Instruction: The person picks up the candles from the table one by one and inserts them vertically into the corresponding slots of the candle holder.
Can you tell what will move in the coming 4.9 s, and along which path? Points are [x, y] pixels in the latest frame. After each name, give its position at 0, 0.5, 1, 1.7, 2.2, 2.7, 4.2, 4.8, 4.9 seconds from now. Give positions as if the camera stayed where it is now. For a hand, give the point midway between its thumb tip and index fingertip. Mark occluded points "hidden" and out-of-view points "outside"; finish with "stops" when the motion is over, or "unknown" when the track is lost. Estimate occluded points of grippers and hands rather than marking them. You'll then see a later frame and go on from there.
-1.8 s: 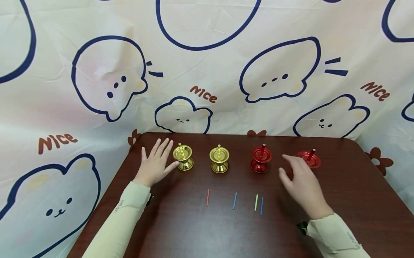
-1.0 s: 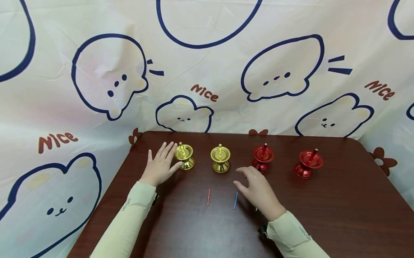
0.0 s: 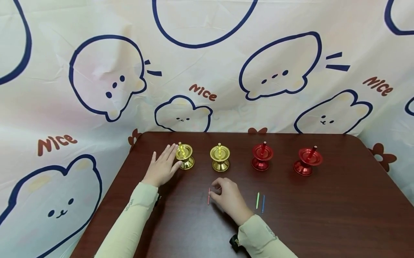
thin red candle: [209, 196] [208, 198] [208, 199] hidden hidden [209, 190] [207, 179] [204, 169] [204, 167]
right hand: [206, 191] [204, 194] [204, 194] [206, 194] [208, 194] [204, 188] [200, 173] [198, 162] [197, 161]

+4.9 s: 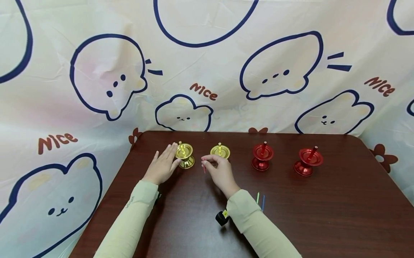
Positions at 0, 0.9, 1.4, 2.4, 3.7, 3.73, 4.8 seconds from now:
thin red candle: [204, 167] [201, 154] [197, 147] [189, 141] [181, 139] stops
right hand: [197, 160] [195, 148] [191, 141] [183, 135] [176, 135] stops

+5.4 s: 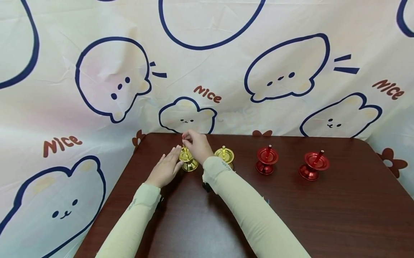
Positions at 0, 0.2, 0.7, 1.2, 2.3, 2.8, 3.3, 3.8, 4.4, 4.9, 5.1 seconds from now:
right hand: [178, 140] [178, 140] [178, 141] [177, 141] [188, 143] [203, 149] [217, 152] [225, 159] [232, 170] [235, 181] [236, 186]

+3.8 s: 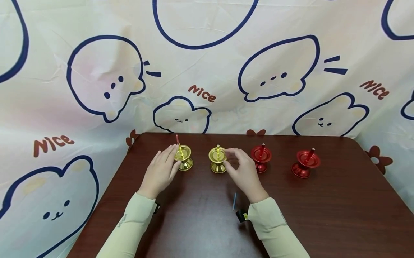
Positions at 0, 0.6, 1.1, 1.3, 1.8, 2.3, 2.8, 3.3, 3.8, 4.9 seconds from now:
thin blue candle: [234, 201] [234, 201] [234, 201] [234, 201] [233, 203] [233, 203] [234, 204] [233, 202] hidden [230, 190]
left hand: [176, 155] [194, 157] [201, 159] [203, 159] unknown
right hand: [219, 157] [227, 168] [229, 180] [230, 184] [232, 194] [231, 198] [231, 198] [231, 199] [230, 197] [225, 183]

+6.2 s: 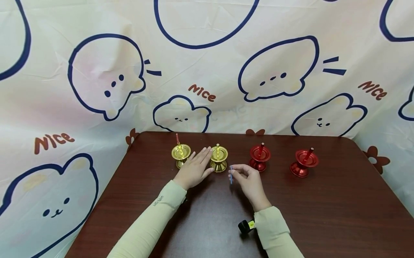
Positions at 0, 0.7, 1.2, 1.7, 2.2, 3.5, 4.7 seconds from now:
thin blue candle: [231, 176] [231, 166] [231, 161] [230, 154] [228, 149] [223, 139] [219, 139]
right hand: [227, 169] [227, 160] [227, 154] [226, 149] [224, 144] [219, 133] [215, 133]

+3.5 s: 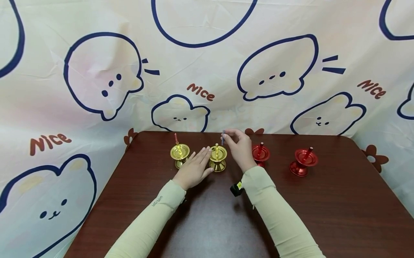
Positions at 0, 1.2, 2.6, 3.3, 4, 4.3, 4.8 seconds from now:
right hand: [218, 133] [214, 133] [212, 137] [213, 137] [214, 137] [217, 137] [230, 142]

